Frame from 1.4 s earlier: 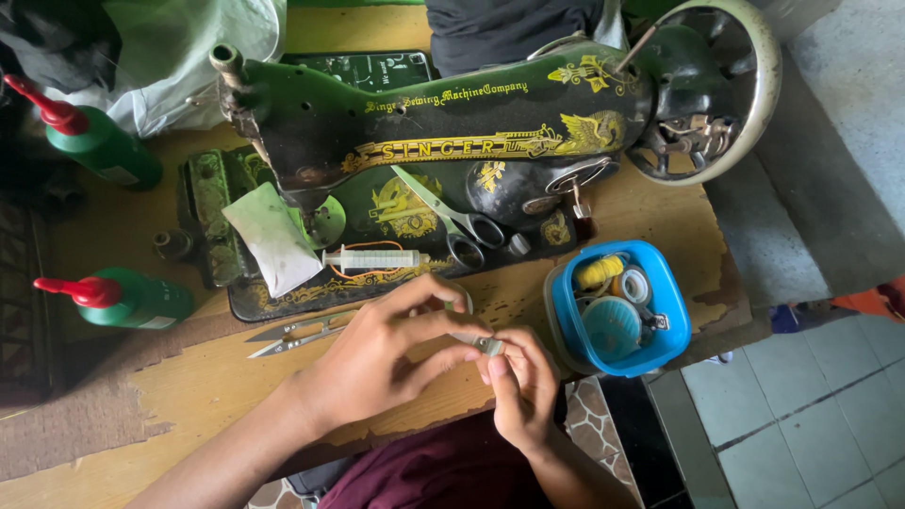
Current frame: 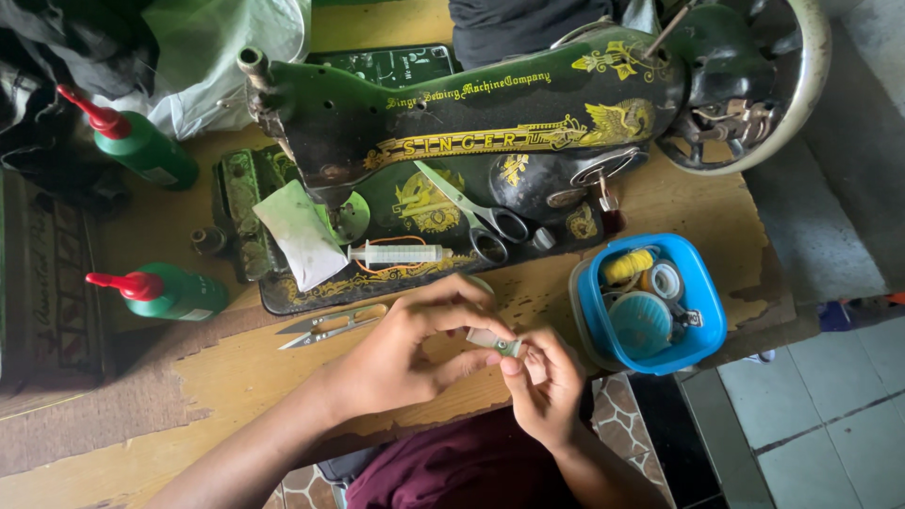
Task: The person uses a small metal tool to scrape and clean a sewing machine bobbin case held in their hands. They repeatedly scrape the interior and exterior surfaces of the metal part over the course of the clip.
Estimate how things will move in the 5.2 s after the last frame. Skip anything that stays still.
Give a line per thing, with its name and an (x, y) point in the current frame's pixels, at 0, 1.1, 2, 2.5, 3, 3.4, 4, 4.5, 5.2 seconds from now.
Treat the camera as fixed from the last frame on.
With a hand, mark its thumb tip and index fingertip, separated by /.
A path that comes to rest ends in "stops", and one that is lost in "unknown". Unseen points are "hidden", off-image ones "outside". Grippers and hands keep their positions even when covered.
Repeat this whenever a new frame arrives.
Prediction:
small silver metal bracket with screw: (495, 342) (494, 352) (498, 335) (499, 331) (497, 329) stops
left hand: (495, 368)/(513, 335) (504, 381)/(509, 333) (497, 361)/(513, 326) (491, 350)/(506, 318) (492, 347)/(504, 318) (487, 343)/(504, 318) (490, 345)/(497, 302) (488, 340)/(499, 309) (493, 349)/(503, 318)
right hand: (506, 360)/(512, 342) (510, 362)/(512, 341) (509, 353)/(507, 335) (502, 350)/(502, 338) (504, 354)/(514, 320) (503, 349)/(514, 316) (504, 345)/(511, 313) (509, 348)/(518, 318) (506, 346)/(512, 321)

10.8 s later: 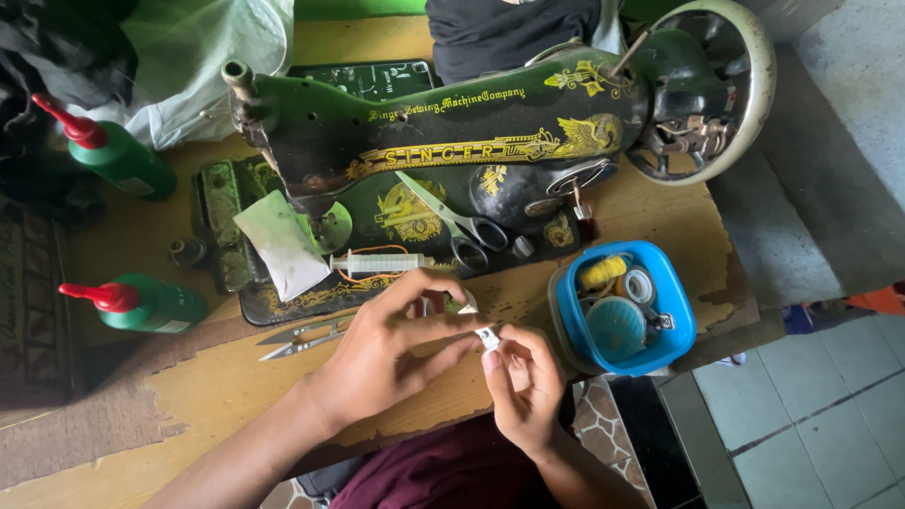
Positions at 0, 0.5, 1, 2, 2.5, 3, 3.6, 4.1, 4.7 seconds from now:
left hand: (467, 351)/(487, 322) (468, 350)/(486, 319) (471, 358)/(482, 323) (467, 356)/(475, 336) (461, 352)/(473, 334) (464, 354)/(480, 327) (467, 365)/(483, 325) (459, 368)/(487, 346) (459, 359)/(474, 329)

